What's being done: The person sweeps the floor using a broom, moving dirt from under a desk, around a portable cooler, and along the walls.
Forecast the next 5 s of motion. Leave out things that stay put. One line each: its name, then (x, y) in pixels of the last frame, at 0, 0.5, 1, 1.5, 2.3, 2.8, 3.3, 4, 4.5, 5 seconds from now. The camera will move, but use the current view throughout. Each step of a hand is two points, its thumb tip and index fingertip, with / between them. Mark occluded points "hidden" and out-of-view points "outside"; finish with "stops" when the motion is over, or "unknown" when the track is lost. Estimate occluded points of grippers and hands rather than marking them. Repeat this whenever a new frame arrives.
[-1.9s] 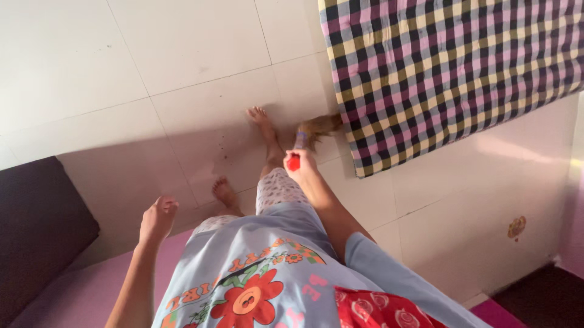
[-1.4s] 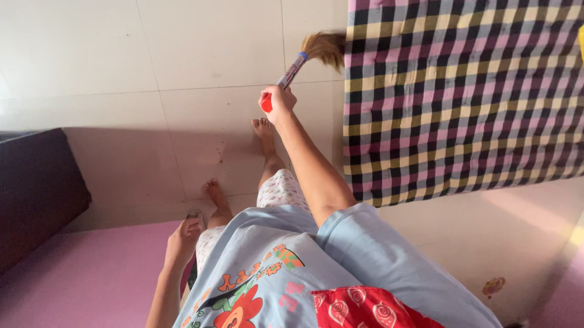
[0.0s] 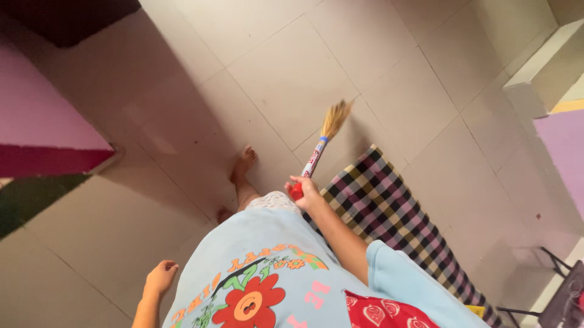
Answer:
grass broom with red and white handle: (324, 139) (280, 145) (323, 66) (229, 126) (174, 243) (202, 165) (223, 221) (282, 69) (235, 211) (320, 112)
left hand: (180, 261)/(175, 259) (187, 268)/(182, 265) (253, 244)/(247, 242) (244, 263)/(239, 265) (232, 323)/(229, 323) (196, 281)/(193, 278) (235, 289)/(230, 288) (253, 263)/(248, 261) (268, 259)/(262, 256) (274, 256)/(268, 254)
right hand: (292, 176)/(294, 178) (268, 157)/(266, 157) (353, 135)/(353, 108) (311, 161)/(298, 134) (227, 225)/(221, 216) (270, 195)/(264, 178) (271, 212)/(264, 206) (318, 108)/(316, 99) (292, 208)/(280, 197) (363, 138)/(361, 128)

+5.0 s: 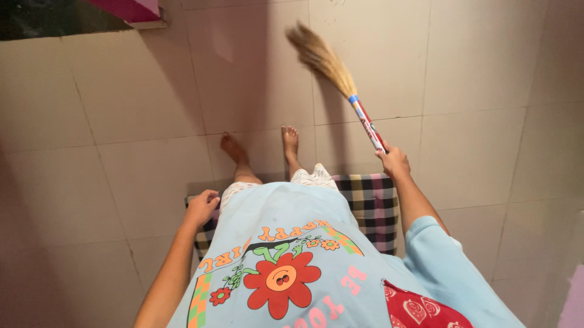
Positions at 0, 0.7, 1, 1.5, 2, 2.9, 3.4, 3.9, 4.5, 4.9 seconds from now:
grass broom with red and white handle: (353, 99) (352, 74) (225, 134) (230, 115) outside outside outside outside outside outside
left hand: (216, 200)/(214, 196) (221, 199)/(218, 195) (224, 206)/(220, 203) (202, 199)/(199, 196) (187, 148)/(185, 144) (122, 39)/(114, 35) outside outside outside outside
right hand: (376, 154)/(384, 144) (370, 148)/(375, 136) (288, 170)/(282, 153) (280, 145)/(276, 132) (261, 68)/(268, 61) outside outside outside outside outside

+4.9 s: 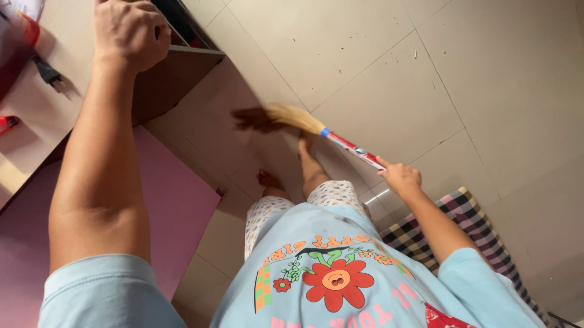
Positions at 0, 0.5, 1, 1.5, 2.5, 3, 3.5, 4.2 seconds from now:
grass broom with red and white handle: (324, 132) (325, 47) (313, 10) (295, 95) (374, 130) (439, 45) (268, 154) (355, 12)
left hand: (159, 30)/(159, 28) (157, 19)/(157, 27) (157, 20)/(157, 27) (162, 19)/(157, 29) (144, 23)/(148, 29) (144, 23)/(150, 26) (153, 26)/(154, 25) (155, 17)/(155, 24)
right hand: (380, 173)/(378, 157) (359, 146)/(368, 126) (332, 82)/(340, 72) (333, 151)/(336, 133) (407, 190)/(412, 175) (427, 112)/(441, 98) (343, 186)/(337, 166) (373, 87)/(387, 75)

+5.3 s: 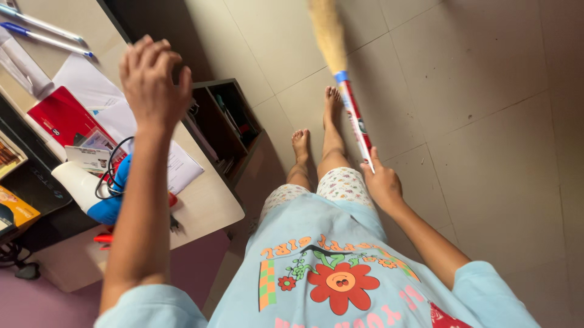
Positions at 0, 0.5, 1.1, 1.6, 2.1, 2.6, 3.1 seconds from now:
grass broom with red and white handle: (341, 77) (298, 11) (200, 6) outside (272, 3) (242, 50) (355, 60)
left hand: (184, 75)/(180, 66) (154, 29)/(151, 35) (145, 15)/(141, 18) (144, 12)/(140, 13) (149, 10)/(146, 14) (155, 22)/(149, 28) (163, 32)/(159, 38)
right hand: (362, 165)/(373, 147) (344, 69)/(349, 54) (276, 23)/(264, 12) (218, 31)/(216, 15) (293, 84)/(304, 73) (287, 88)/(296, 87) (329, 140)/(337, 139)

